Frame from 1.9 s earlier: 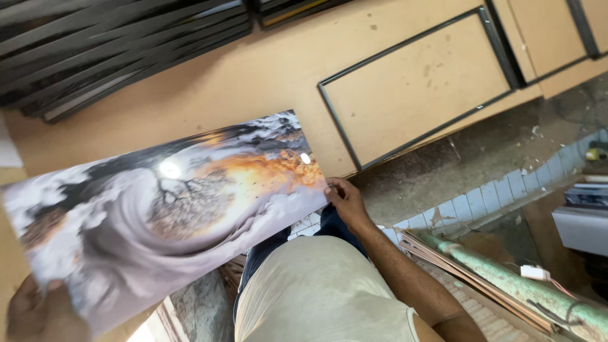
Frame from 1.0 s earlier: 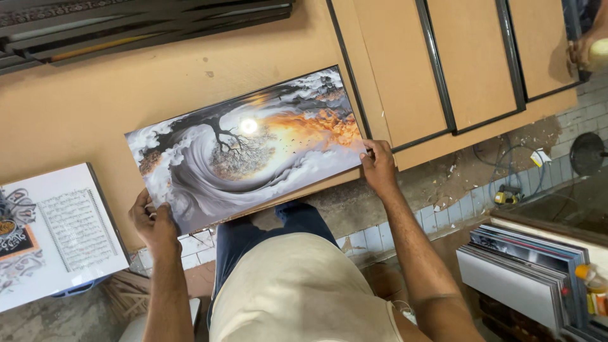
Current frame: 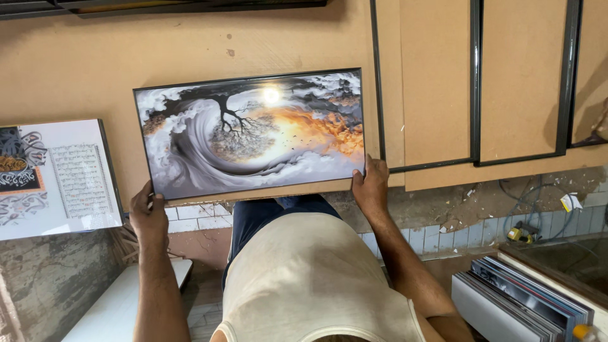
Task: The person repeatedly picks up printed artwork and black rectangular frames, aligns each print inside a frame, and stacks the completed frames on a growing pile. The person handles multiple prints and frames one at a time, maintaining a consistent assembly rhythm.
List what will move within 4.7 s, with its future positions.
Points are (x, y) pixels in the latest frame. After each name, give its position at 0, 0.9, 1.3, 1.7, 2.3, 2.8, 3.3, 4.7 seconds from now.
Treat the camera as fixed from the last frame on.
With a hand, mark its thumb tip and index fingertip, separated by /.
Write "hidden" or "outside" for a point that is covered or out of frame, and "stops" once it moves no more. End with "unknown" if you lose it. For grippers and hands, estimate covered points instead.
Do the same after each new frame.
swirling tree art print: (252, 133) (245, 129) (244, 128) (241, 126) (243, 126) (241, 125) (240, 126) outside
black rectangular frame: (252, 133) (246, 130) (245, 129) (243, 127) (244, 127) (242, 125) (241, 126) outside
left hand: (161, 193)/(153, 179) (148, 184)/(146, 179) (145, 181)/(143, 175) (143, 153)/(129, 148) (138, 66)/(127, 62) (239, 163)/(221, 120) (246, 186)/(229, 148) outside
right hand: (356, 172)/(367, 155) (361, 167)/(360, 165) (358, 169)/(359, 162) (357, 149)/(367, 144) (347, 71)/(348, 66) (276, 78)/(273, 59) (244, 117)/(254, 62) outside

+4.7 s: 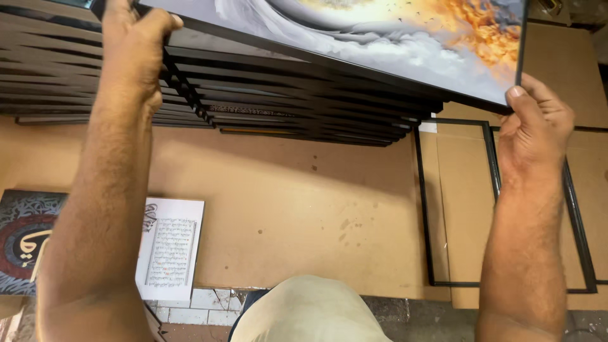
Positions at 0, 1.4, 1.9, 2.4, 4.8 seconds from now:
swirling tree art print: (342, 19) (305, 15) (339, 31) hidden hidden
black rectangular frame: (342, 24) (303, 18) (336, 34) hidden hidden
dark and white calligraphy print: (143, 247) (143, 247) (143, 247) (143, 247) (98, 263)
black rectangular frame: (461, 199) (461, 199) (461, 199) (430, 263) (308, 225)
right hand: (509, 88)/(510, 64) (472, 78)/(458, 77) (467, 127)/(475, 117) (393, 302)/(399, 284) (185, 292)/(197, 294)

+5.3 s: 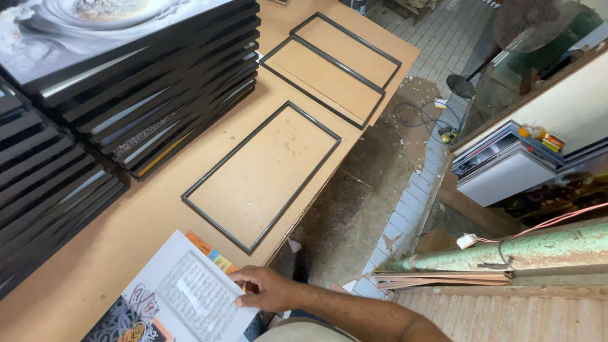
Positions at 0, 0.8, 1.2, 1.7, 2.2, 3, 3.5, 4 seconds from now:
dark and white calligraphy print: (161, 314) (270, 168) (278, 142) (275, 145) (270, 150) (268, 162) (265, 174) (268, 165)
right hand: (238, 305)/(224, 281) (333, 152)/(326, 138) (327, 129)/(318, 116) (326, 131)/(318, 118) (335, 136)/(331, 129) (287, 100)/(283, 94) (279, 103)/(277, 102) (259, 149)/(244, 130)

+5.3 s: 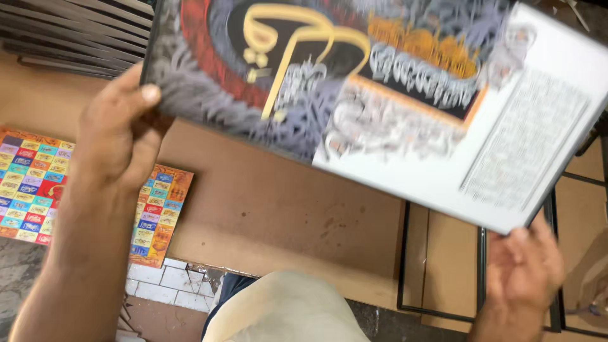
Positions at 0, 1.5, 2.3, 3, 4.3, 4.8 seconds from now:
dark and white calligraphy print: (366, 81) (325, 2) hidden hidden hidden hidden
black rectangular frame: (366, 81) (323, 7) hidden hidden hidden hidden
multicolored tiled calligraphy print: (52, 193) (52, 193) (52, 193) (66, 197) (74, 198) (93, 206)
black rectangular frame: (442, 247) (446, 230) (318, 227) stops
left hand: (152, 99)/(161, 68) (181, 199)/(169, 190) (54, 201)/(40, 191) outside outside outside
right hand: (518, 231)/(520, 202) (402, 231)/(410, 222) (304, 280)/(307, 272) (133, 269)/(149, 249) (147, 254)/(160, 256) (166, 278)/(184, 258)

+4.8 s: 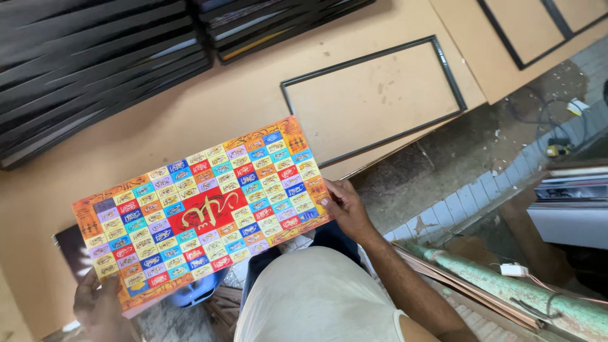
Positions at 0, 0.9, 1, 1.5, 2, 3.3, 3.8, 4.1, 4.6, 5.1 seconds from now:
multicolored tiled calligraphy print: (205, 215) (368, 102) (367, 102) (367, 102) (368, 104) (360, 100) stops
black rectangular frame: (373, 102) (373, 102) (373, 102) (373, 97) (372, 100) (362, 96) stops
left hand: (116, 273)/(99, 266) (317, 136)/(303, 125) (319, 136)/(305, 126) (324, 136)/(304, 124) (320, 154)/(309, 153) (314, 102)/(277, 85) (380, 141)/(359, 113) (377, 142)/(363, 115) (380, 148)/(360, 117) (314, 149)/(288, 159)
right hand: (322, 201)/(320, 180) (464, 90)/(465, 72) (463, 89)/(464, 72) (461, 92)/(460, 76) (465, 109)/(463, 106) (444, 92)/(450, 80) (418, 17)/(420, 14) (353, 60)/(354, 38) (371, 78)/(376, 44) (445, 97)/(448, 91)

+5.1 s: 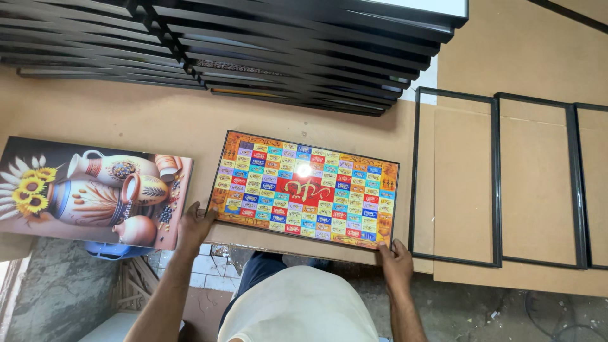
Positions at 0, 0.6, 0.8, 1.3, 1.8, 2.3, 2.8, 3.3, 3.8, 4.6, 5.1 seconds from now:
multicolored tiled calligraphy print: (303, 189) (324, 106) outside outside outside outside outside hidden hidden hidden hidden
black rectangular frame: (303, 189) (324, 107) outside outside outside outside outside hidden hidden hidden hidden
black rectangular frame: (457, 176) (457, 176) (457, 176) (457, 176) (457, 176) (457, 176) (463, 182) (364, 218) (328, 195) (277, 192) (277, 192)
left hand: (219, 206)/(198, 199) (122, 136)/(125, 106) outside outside outside outside (213, 17)/outside (280, 201)/(257, 190) (217, 224)/(189, 203) outside (0, 193)/outside
right hand: (381, 242)/(395, 239) (478, 235)/(482, 207) (543, 129)/(550, 91) outside outside (468, 20)/(479, 5) (422, 226)/(432, 215) (389, 307)/(385, 297) (349, 247)/(351, 237) (157, 247)/(166, 236) (154, 246)/(166, 234)

